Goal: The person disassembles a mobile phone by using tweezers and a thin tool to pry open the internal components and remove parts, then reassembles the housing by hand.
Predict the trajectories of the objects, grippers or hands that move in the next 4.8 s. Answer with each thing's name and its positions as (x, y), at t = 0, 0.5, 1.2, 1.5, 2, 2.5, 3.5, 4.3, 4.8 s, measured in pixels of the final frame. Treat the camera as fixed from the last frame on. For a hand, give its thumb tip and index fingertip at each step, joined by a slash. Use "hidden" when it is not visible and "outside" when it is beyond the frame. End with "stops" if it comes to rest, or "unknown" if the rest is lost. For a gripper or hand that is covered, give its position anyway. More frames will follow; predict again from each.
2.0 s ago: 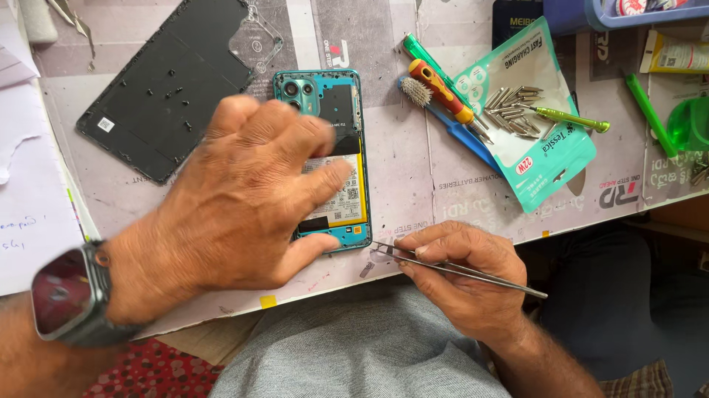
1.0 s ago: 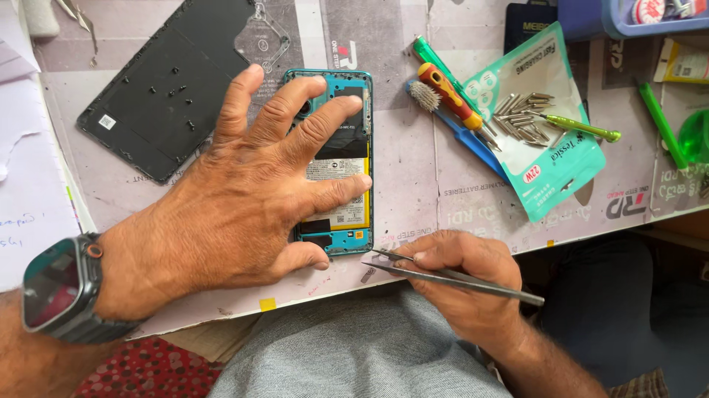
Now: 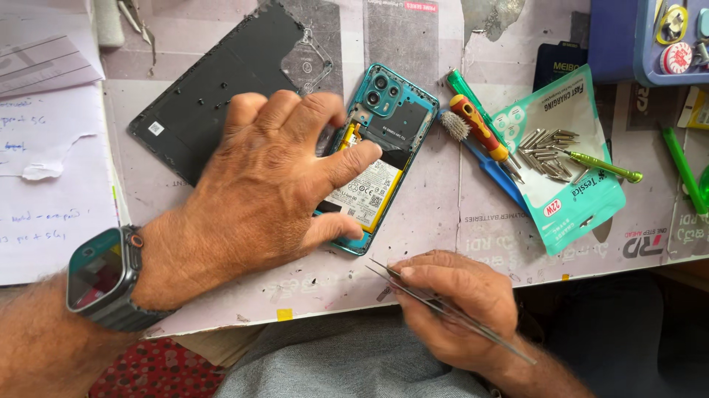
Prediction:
teal smartphone with back removed: (374, 161) (372, 160) (372, 159) (371, 158) (371, 166) (369, 170) (366, 171) (370, 182) (368, 179)
metal tweezers: (452, 313) (448, 297) (447, 286) (440, 295) (400, 297) (357, 294) (432, 296) (419, 292) (423, 305)
left hand: (358, 239)/(374, 156) (352, 240)/(364, 155) (359, 242)/(367, 150) (359, 239)/(364, 149) (352, 245)/(361, 157) (351, 247)/(358, 159) (339, 243)/(358, 165) (334, 242)/(357, 180) (329, 246)/(356, 177)
right hand: (399, 292)/(410, 271) (396, 275)/(416, 276) (397, 272)/(417, 271) (390, 280)/(408, 278) (378, 272)/(378, 254) (371, 279)/(367, 252) (387, 298)/(387, 272) (370, 287)/(384, 276) (376, 290)/(392, 287)

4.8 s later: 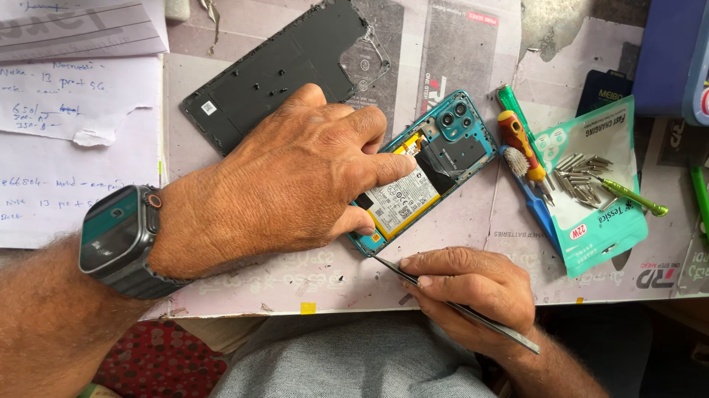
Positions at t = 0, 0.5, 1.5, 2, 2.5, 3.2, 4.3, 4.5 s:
teal smartphone with back removed: (419, 174) (419, 175) (413, 196) (418, 225) (412, 237) (403, 219) stops
metal tweezers: (458, 305) (449, 306) (456, 290) (478, 263) (476, 253) (429, 253) (422, 260) (420, 257)
left hand: (369, 235)/(407, 170) (374, 236)/(406, 173) (368, 230)/(407, 180) (362, 219)/(386, 198) (376, 367)/(363, 310) (380, 311)/(388, 262) stops
right hand: (408, 285)/(429, 283) (403, 284)/(421, 284) (399, 277)/(423, 266) (422, 271)/(436, 250) (420, 249)/(432, 231) (377, 242)/(394, 235) (370, 245)/(388, 239) (371, 240)/(390, 235)

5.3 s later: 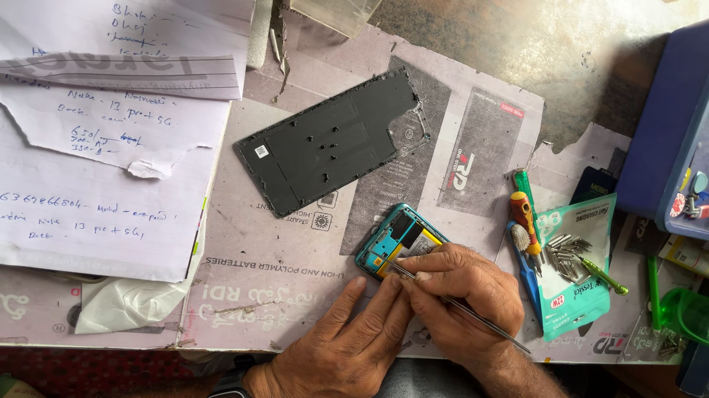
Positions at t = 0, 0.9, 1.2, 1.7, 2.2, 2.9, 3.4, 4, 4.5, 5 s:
right hand: (404, 277)/(426, 281) (400, 288)/(422, 289) (394, 296)/(417, 298) (392, 294)/(420, 296) (398, 288)/(422, 293) (398, 284)/(420, 287) (395, 291)/(422, 294) (395, 292)/(419, 293) (402, 278)/(424, 282) (401, 282)/(421, 285)

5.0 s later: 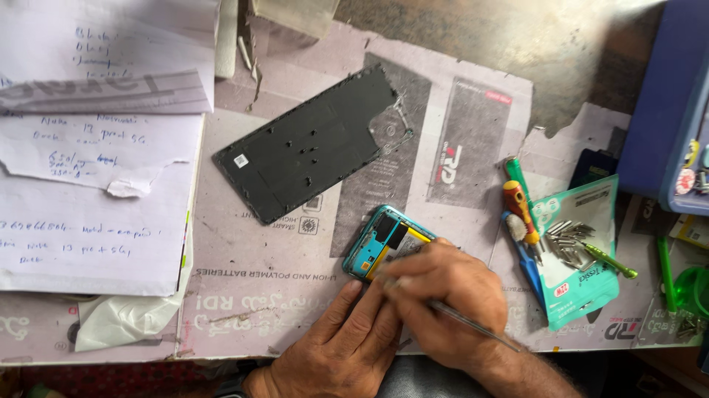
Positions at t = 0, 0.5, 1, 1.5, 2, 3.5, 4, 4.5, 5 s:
teal smartphone with back removed: (410, 263) (406, 263) (405, 261) (405, 261) (404, 262) (398, 257) stops
metal tweezers: (450, 313) (458, 286) (456, 272) (456, 275) (458, 282) (460, 272) (458, 270) (465, 263) (457, 270)
left hand: (392, 338)/(395, 302) (390, 327)/(398, 297) (390, 326)/(399, 296) (392, 326)/(398, 296) (391, 326)/(398, 293) (385, 325)/(391, 299) (386, 322)/(392, 300) stops
right hand: (391, 285)/(410, 288) (412, 267)/(434, 266) (410, 254)/(429, 255) (409, 255)/(430, 261) (405, 261)/(425, 267) (406, 249)/(425, 253) (406, 247)/(424, 250) (413, 240)/(433, 246) (401, 247)/(425, 253)

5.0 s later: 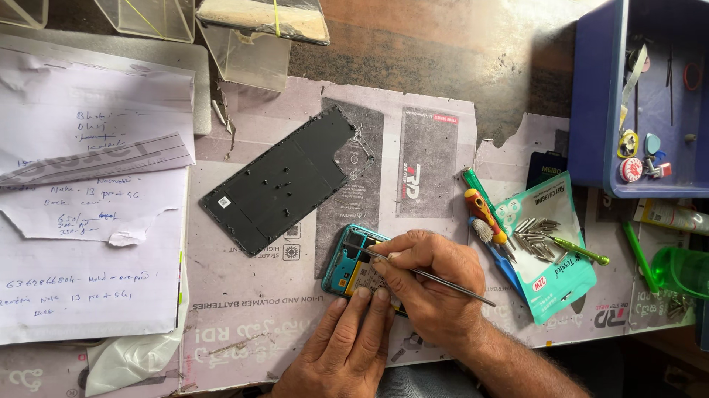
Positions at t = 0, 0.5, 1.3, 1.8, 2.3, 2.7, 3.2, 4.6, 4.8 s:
teal smartphone with back removed: (382, 276) (382, 276) (380, 276) (379, 277) (377, 276) (376, 275) (379, 272) (411, 272) (403, 278)
metal tweezers: (430, 276) (435, 264) (436, 272) (434, 270) (432, 276) (429, 270) (447, 262) (566, 323) (551, 315)
left hand: (380, 334)/(385, 313) (380, 336)/(387, 313) (378, 333)/(385, 311) (380, 337)/(384, 312) (380, 332)/(383, 308) (377, 331)/(382, 309) (380, 336)/(385, 303) (388, 324)/(380, 256) (405, 319)/(385, 274)
right hand: (379, 263)/(399, 265) (389, 252)/(404, 254) (382, 260)/(400, 262) (385, 256)/(403, 257) (378, 261)/(398, 263) (381, 256)/(400, 257) (409, 261)/(426, 256) (556, 325)/(555, 314) (541, 316)/(538, 306)

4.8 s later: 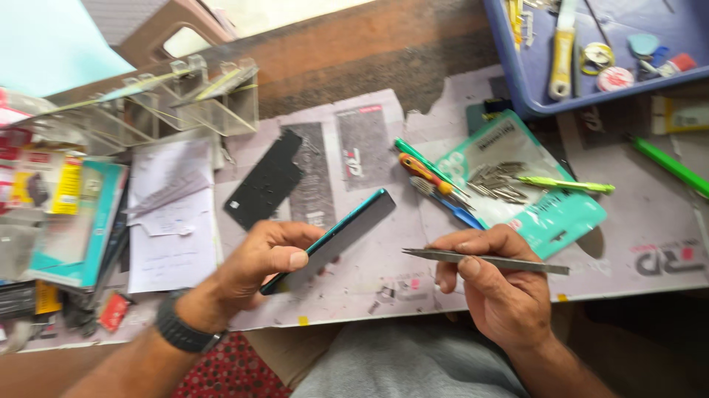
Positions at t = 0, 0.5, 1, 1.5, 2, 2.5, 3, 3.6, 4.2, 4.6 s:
teal smartphone with back removed: (329, 241) (296, 217) (291, 223) (302, 238) (310, 252) (349, 260) (354, 269) (327, 266) stops
metal tweezers: (486, 261) (477, 243) (465, 249) (477, 246) (488, 253) (494, 254) (441, 265) (353, 288) (343, 275) (348, 276)
left hand: (303, 259)/(336, 246) (250, 221)/(315, 218) (243, 226)/(310, 226) (252, 238)/(320, 238) (260, 250)/(328, 259) (325, 307)/(325, 251) (331, 310)/(337, 255) (300, 312)/(286, 279) (295, 301)/(296, 280) (296, 299)/(300, 277)
right hand: (473, 263)/(467, 253) (465, 245)/(458, 236) (452, 251)/(447, 241) (462, 249)/(457, 236) (473, 257)/(470, 244) (482, 258)/(476, 247) (429, 268)/(429, 256) (336, 289)/(337, 274) (328, 275)/(329, 266) (332, 273)/(333, 265)

